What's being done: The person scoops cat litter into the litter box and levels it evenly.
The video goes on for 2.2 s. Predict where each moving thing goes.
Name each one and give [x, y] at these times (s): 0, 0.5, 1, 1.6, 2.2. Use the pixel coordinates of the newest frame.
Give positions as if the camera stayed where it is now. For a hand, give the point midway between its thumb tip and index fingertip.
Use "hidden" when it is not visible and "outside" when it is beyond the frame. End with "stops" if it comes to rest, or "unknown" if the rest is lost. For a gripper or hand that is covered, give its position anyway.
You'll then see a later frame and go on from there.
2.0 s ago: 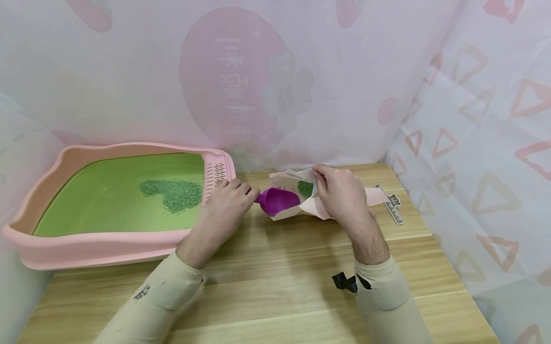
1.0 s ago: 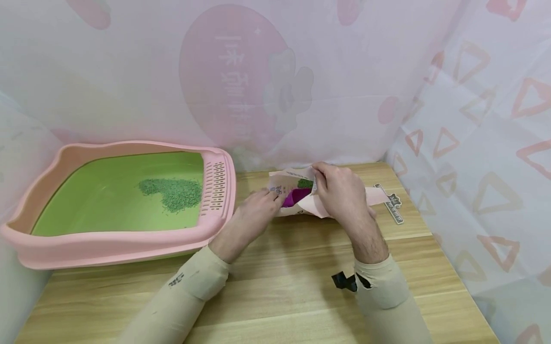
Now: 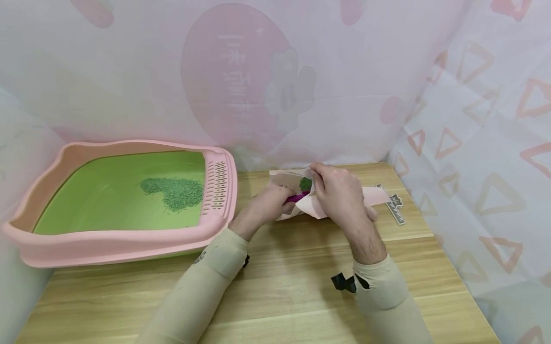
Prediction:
purple plastic scoop: [300, 197] [297, 200] [299, 196] [303, 188] [296, 186]
left hand: [284, 204] [290, 203] [291, 200] [286, 191] [274, 189]
right hand: [304, 171] [311, 166] [312, 165] stops

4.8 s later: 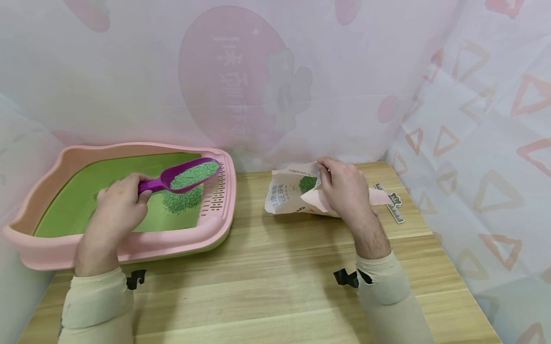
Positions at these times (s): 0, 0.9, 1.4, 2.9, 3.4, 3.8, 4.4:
purple plastic scoop: hidden [137, 187] [130, 195] [126, 189] [126, 187] [129, 184] [137, 180]

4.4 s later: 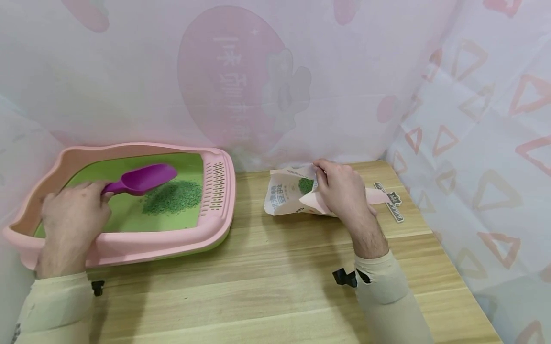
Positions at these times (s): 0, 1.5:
purple plastic scoop: [137, 181] [217, 181]
left hand: [103, 190] [182, 183]

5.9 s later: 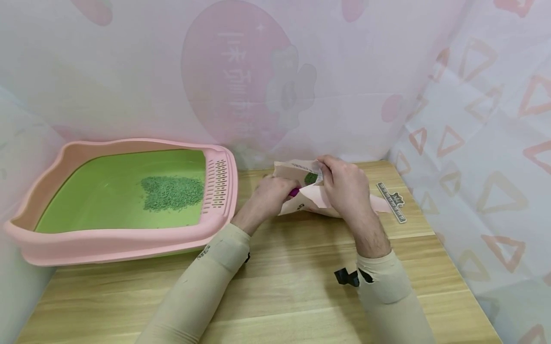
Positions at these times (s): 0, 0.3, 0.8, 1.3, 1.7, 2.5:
purple plastic scoop: [295, 191] [296, 191] [295, 189] [288, 184] [279, 185] [257, 181]
left hand: [289, 194] [292, 194] [287, 191] [265, 187] [252, 188] [226, 185]

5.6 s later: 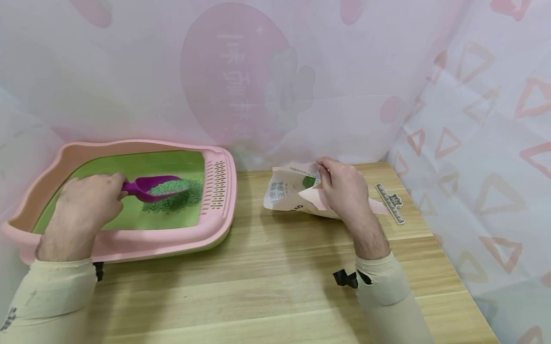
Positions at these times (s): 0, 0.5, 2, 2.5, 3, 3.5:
purple plastic scoop: [149, 187] [154, 185] [151, 187] [150, 188] [150, 189] [165, 193]
left hand: [115, 194] [118, 189] [115, 190] [113, 191] [114, 191] [134, 199]
right hand: [310, 165] [309, 166] [279, 183] [231, 215] [198, 224] [197, 222]

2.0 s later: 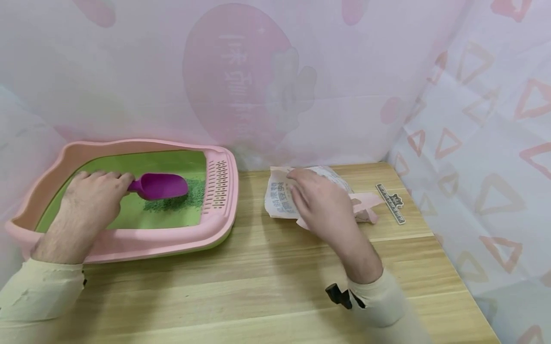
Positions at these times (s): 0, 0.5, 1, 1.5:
purple plastic scoop: [153, 186] [152, 187] [152, 188] [167, 192]
left hand: [117, 189] [115, 190] [116, 190] [137, 198]
right hand: [281, 182] [234, 214] [200, 223] [199, 221]

